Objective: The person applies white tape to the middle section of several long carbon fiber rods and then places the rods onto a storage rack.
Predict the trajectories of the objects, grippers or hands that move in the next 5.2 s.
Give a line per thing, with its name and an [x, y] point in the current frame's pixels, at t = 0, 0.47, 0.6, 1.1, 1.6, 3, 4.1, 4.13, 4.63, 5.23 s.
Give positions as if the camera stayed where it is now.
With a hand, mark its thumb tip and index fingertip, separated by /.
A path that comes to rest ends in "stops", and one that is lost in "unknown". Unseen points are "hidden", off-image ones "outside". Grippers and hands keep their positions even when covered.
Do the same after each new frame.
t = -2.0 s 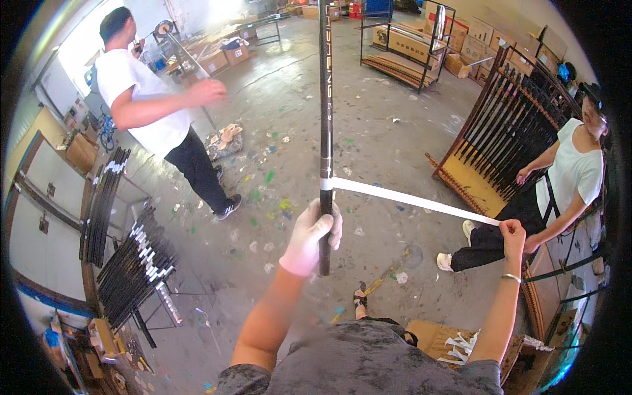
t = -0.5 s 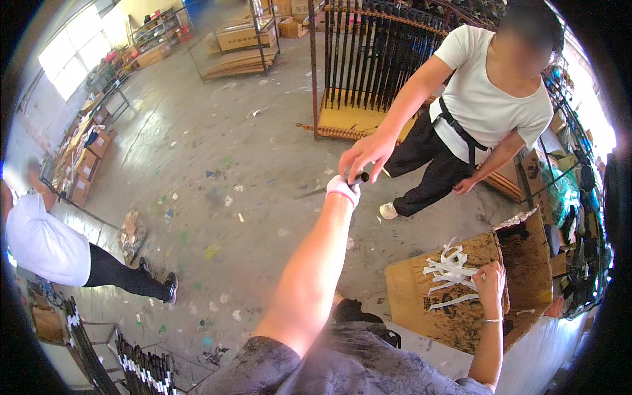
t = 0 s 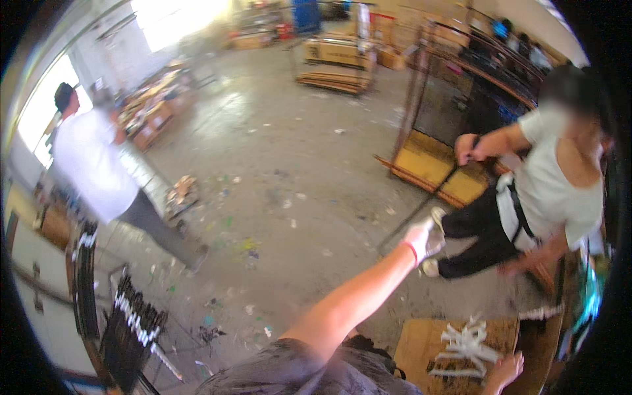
black carbon fiber rod: hidden hidden hidden hidden hidden [58, 197] [58, 197] [58, 197] [58, 197] [169, 156]
white tape strip: hidden hidden hidden hidden hidden hidden [98, 174] [98, 174] [98, 174] [153, 204]
left hand: [431, 219]/[436, 225] [321, 289]/[329, 292] [298, 304]/[307, 307] [264, 346]/[265, 340] [261, 340]/[261, 334] [260, 337]/[271, 333] [270, 333]/[270, 330] [271, 333]/[271, 330] [242, 312]/[231, 305] [146, 229]/[140, 229]
right hand: [505, 356]/[510, 355] [510, 327]/[517, 325] [496, 315]/[504, 312] [393, 336]/[399, 337] [372, 289]/[375, 291] [390, 320]/[393, 324] [390, 317]/[391, 319] [390, 317]/[392, 319] [391, 318]/[393, 318] [398, 324]/[400, 327]

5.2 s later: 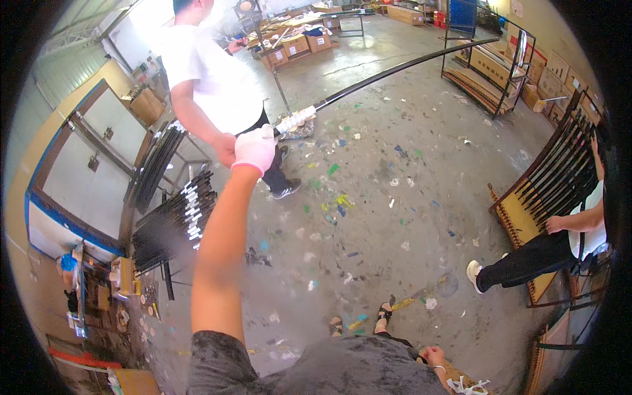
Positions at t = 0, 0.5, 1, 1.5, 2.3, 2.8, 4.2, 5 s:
black carbon fiber rod: [365, 82] [461, 113] [476, 153] [480, 165] [470, 193] [460, 186] [440, 214] [532, 264]
white tape strip: [296, 118] [411, 154] [426, 183] [429, 198] [478, 248] [487, 252] [466, 380] outside
left hand: [274, 139]/[267, 136] [394, 193]/[392, 187] [408, 223]/[410, 215] [423, 243]/[423, 232] [415, 243]/[415, 239] [417, 228]/[414, 226] [425, 218]/[424, 225] [522, 253]/[526, 257]
right hand: [428, 346]/[427, 350] [428, 225]/[431, 214] [429, 219]/[429, 215] [435, 244]/[442, 239] [543, 303]/[541, 307] [557, 323]/[556, 326] outside outside

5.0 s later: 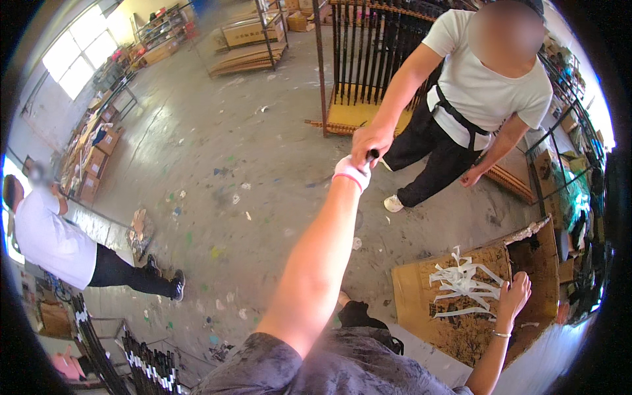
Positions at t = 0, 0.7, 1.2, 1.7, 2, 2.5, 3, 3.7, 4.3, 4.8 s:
black carbon fiber rod: hidden hidden hidden hidden hidden [49, 254] [49, 254] [49, 254] [86, 209] [84, 191]
white tape strip: hidden hidden hidden hidden hidden hidden [82, 245] [82, 245] [101, 256] [107, 219]
left hand: [359, 153]/[367, 150] [296, 294]/[290, 280] [276, 350]/[273, 343] [267, 346]/[271, 337] [270, 342]/[272, 331] [263, 332]/[268, 326] [257, 336]/[263, 331] [173, 314]/[148, 308] [100, 294]/[82, 291] [110, 260]/[111, 267]
right hand: [509, 285]/[516, 282] [430, 262]/[433, 252] [382, 273]/[384, 270] [368, 263]/[371, 263] [390, 280]/[393, 282] [375, 272]/[375, 272] [378, 274]/[379, 274] [377, 275]/[380, 278] [378, 270]/[378, 272] [359, 261]/[362, 260]

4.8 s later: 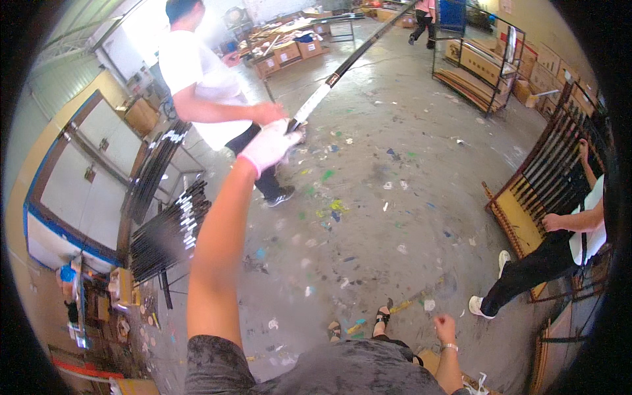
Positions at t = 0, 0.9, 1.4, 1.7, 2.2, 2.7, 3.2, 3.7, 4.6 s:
black carbon fiber rod: [344, 67] [400, 133] [393, 138] [392, 136] [403, 145] [412, 158] [415, 176] [380, 159] [404, 161]
white tape strip: [312, 103] [383, 182] [380, 185] [379, 190] [390, 199] [400, 212] [464, 234] [464, 228] [477, 264]
left hand: [302, 135]/[292, 140] [383, 227]/[387, 225] [387, 234]/[392, 230] [390, 237]/[388, 228] [397, 246]/[400, 232] [412, 257]/[407, 248] [386, 272]/[383, 267] [373, 226]/[378, 230] [396, 219]/[393, 222]
right hand: [435, 320]/[437, 321] [398, 226]/[399, 223] [400, 233]/[401, 229] [400, 238]/[404, 238] [410, 235]/[411, 233] [419, 252]/[426, 246] [545, 238]/[546, 244] [549, 268]/[550, 273] [547, 326]/[545, 330]

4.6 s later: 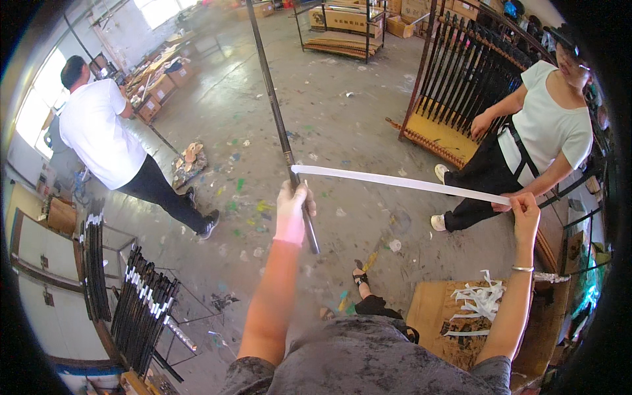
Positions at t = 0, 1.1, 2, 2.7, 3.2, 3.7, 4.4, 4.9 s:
black carbon fiber rod: [280, 128] [445, 159] hidden hidden hidden hidden hidden hidden
black carbon fiber rod: hidden hidden hidden [106, 126] [106, 126] [106, 126] [180, 106] [215, 93]
white tape strip: [403, 183] [505, 295] [502, 287] hidden hidden hidden hidden hidden
white tape strip: hidden hidden hidden [125, 143] [125, 143] [125, 143] [154, 168] [213, 137]
left hand: [303, 185]/[303, 189] [437, 154]/[439, 154] [407, 183]/[431, 177] [295, 203]/[277, 191] [294, 301]/[284, 296] [297, 275]/[281, 263] [156, 201]/[140, 193] [225, 172]/[227, 177]
right hand: [514, 197]/[514, 202] [522, 320]/[531, 319] [431, 202]/[412, 194] [329, 214]/[318, 204] [412, 287]/[415, 287] [407, 264]/[407, 265] [408, 272]/[408, 273] [358, 224]/[355, 214]

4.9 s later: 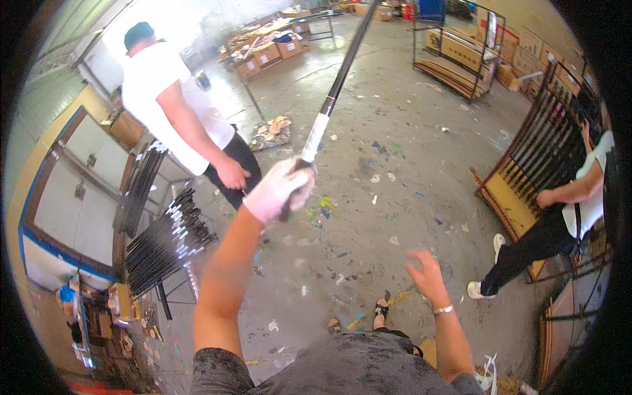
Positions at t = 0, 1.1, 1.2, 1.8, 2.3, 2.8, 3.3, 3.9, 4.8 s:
black carbon fiber rod: [333, 96] [366, 161] [352, 157] [362, 153] [369, 158] [384, 220] [500, 251] [538, 227] hidden
white tape strip: [315, 137] [364, 220] [356, 223] [454, 219] [455, 233] [457, 344] [483, 393] [482, 392] [481, 385]
left hand: [313, 172]/[311, 176] [374, 252]/[373, 239] [367, 253]/[365, 240] [359, 237]/[366, 235] [372, 222]/[369, 228] [387, 225]/[387, 233] [493, 235]/[493, 236] [522, 221]/[521, 232] [318, 295]/[320, 292]
right hand: [409, 267]/[411, 256] [376, 246]/[379, 233] [373, 243]/[376, 236] [532, 263]/[532, 265] [532, 290]/[531, 293] [497, 382]/[498, 384] outside outside [421, 374]/[424, 374]

